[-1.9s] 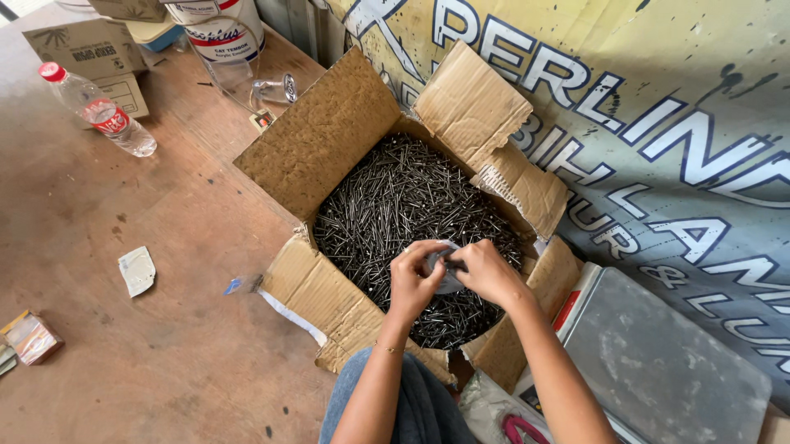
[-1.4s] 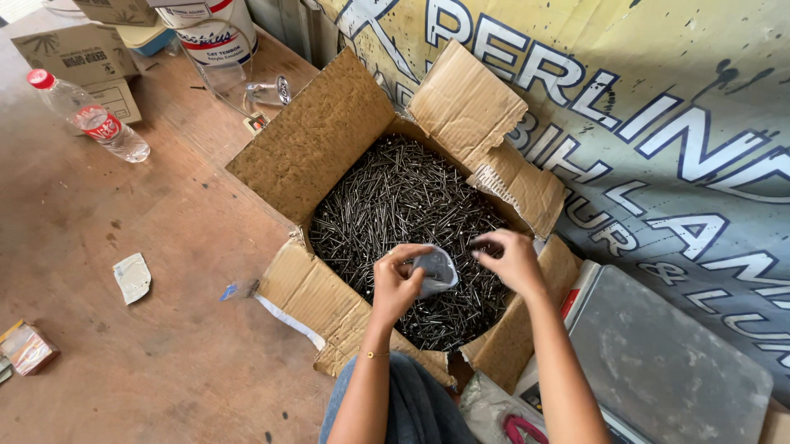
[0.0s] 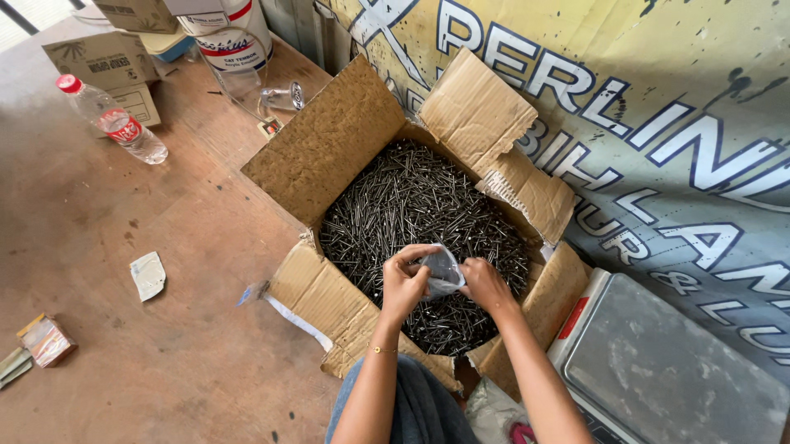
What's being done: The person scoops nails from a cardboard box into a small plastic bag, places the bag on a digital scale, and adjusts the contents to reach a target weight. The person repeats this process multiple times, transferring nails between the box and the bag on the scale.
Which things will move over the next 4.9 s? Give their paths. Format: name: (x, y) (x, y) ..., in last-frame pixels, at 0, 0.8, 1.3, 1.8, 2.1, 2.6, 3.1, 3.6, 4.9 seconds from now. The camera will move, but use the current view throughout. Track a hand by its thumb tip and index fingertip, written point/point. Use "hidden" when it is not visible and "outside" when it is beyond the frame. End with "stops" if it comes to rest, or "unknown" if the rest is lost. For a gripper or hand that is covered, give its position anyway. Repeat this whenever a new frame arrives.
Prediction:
small bunch of nails: hidden (487, 254) (454, 260) (437, 265) (444, 262) hidden hidden hidden hidden
right hand: (459, 286)/(459, 278) (489, 256)/(493, 243) (452, 263)/(445, 257) (450, 273)/(439, 264) (449, 269)/(440, 257) (449, 265)/(441, 254) (469, 258)/(470, 244) (465, 319)/(461, 294) (480, 289)/(473, 281)

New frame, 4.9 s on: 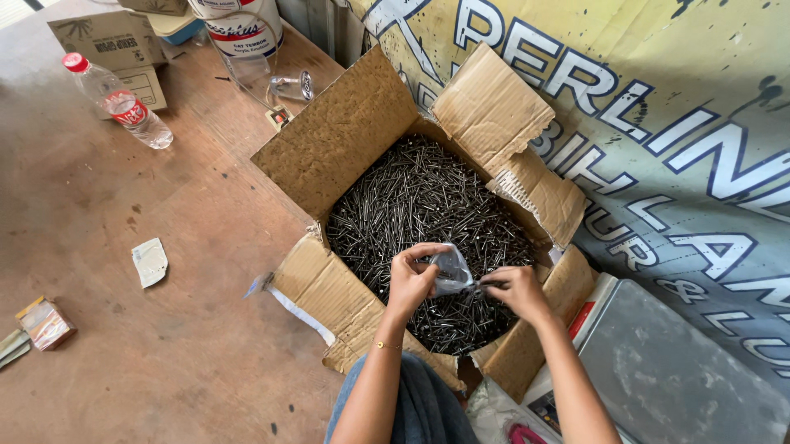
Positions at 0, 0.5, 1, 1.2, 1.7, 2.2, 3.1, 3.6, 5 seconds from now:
small bunch of nails: (486, 285) (500, 266) (475, 257) (469, 260) (463, 255) hidden hidden hidden hidden
right hand: (488, 291)/(481, 282) (498, 272)/(500, 259) (471, 264)/(477, 252) (467, 266)/(467, 255) (462, 264)/(458, 249) (467, 271)/(467, 261) (460, 276)/(467, 292) (449, 285)/(454, 287) (445, 284)/(446, 278)

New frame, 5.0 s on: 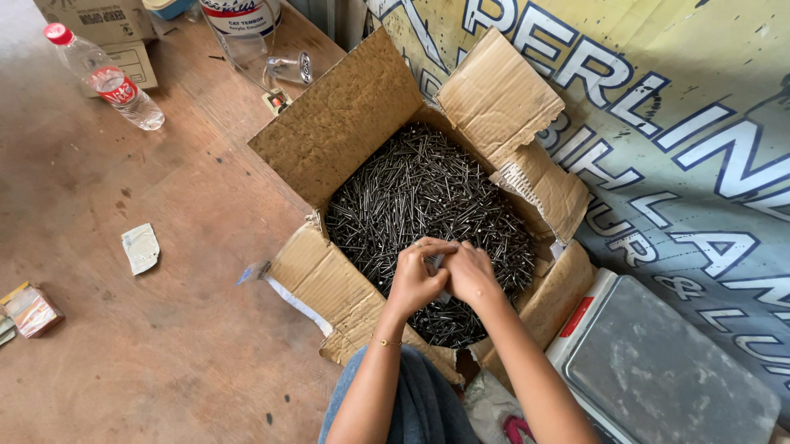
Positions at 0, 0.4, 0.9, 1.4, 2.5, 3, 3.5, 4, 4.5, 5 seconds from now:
small bunch of nails: hidden hidden hidden hidden (501, 257) (476, 257) (462, 250) (462, 252) hidden hidden
left hand: (440, 271)/(459, 251) (433, 264)/(448, 238) (431, 266)/(447, 241) (433, 268)/(450, 244) (434, 268)/(452, 245) (435, 267)/(451, 241) (437, 266)/(452, 239) (438, 267)/(455, 240) (438, 268)/(457, 241) (434, 259)/(449, 235)
right hand: (443, 276)/(444, 271) (452, 259)/(454, 254) (469, 312)/(469, 281) (470, 293)/(461, 287) (503, 267)/(506, 252) (460, 261)/(464, 251) (467, 258)/(460, 244) (468, 265)/(465, 238) (448, 277)/(457, 270) (445, 273)/(452, 262)

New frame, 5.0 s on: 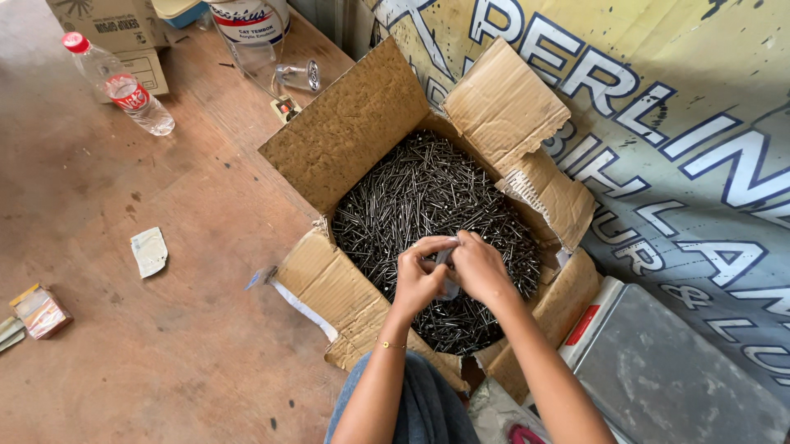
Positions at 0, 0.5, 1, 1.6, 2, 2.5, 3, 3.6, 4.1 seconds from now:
left hand: (440, 266)/(455, 242) (443, 269)/(458, 246) (445, 269)/(463, 246) (446, 267)/(464, 245) (448, 274)/(465, 256) (440, 270)/(456, 251) (447, 271)/(462, 250) (451, 276)/(465, 260) (452, 277)/(466, 264)
right hand: (451, 280)/(458, 269) (450, 284)/(456, 275) (451, 284)/(452, 278) (457, 287)/(450, 269) (454, 286)/(447, 271) (447, 287)/(435, 264) (452, 291)/(459, 280) (453, 279)/(454, 274) (456, 287)/(452, 284)

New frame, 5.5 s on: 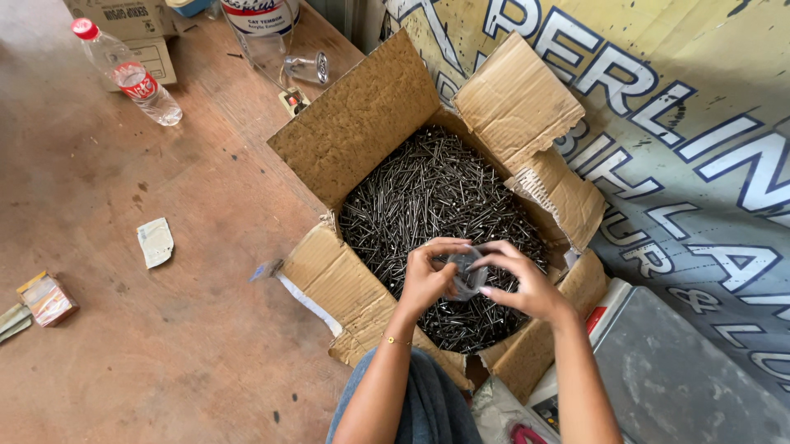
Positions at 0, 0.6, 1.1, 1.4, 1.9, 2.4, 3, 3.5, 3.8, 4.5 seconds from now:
small clear plastic bag: (463, 274) (464, 271) (499, 273) (502, 283) (513, 296) (502, 286) (498, 289) (663, 360) (715, 405) (688, 403)
left hand: (451, 267)/(469, 249) (438, 246)/(433, 227) (475, 268)/(463, 266) (471, 264)/(475, 280) (512, 303)/(499, 286) (466, 258)/(472, 270) (462, 254)/(463, 263) (680, 372)/(658, 313) (705, 399)/(690, 375) (683, 376)/(672, 377)
right hand: (481, 295)/(476, 270) (463, 281)/(466, 284) (493, 276)/(518, 262) (570, 270)/(585, 259) (529, 320)/(535, 313) (523, 292)/(531, 286) (520, 302)/(520, 283) (664, 362)/(658, 344) (727, 410)/(723, 388) (727, 412)/(720, 405)

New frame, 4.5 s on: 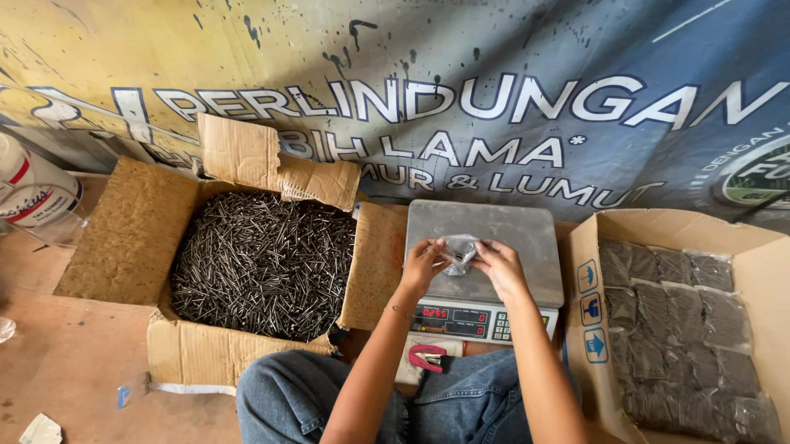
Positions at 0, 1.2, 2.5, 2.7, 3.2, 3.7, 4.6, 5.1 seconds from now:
small clear plastic bag: (458, 254) (463, 253) (446, 270) (442, 271) (443, 267) (445, 267) stops
left hand: (443, 240)/(444, 245) (450, 266)/(443, 241) (440, 254)/(443, 246) (432, 253)/(432, 234) (443, 290)/(440, 253) (449, 288)/(439, 255) (452, 286)/(441, 261) (448, 293)/(442, 262)
right hand: (474, 242)/(474, 240) (470, 267)/(482, 245) (459, 265)/(455, 262) (444, 267)/(442, 265) (452, 263)/(457, 259) (459, 273)/(462, 261) (464, 269)/(461, 264) (457, 276)/(457, 266)

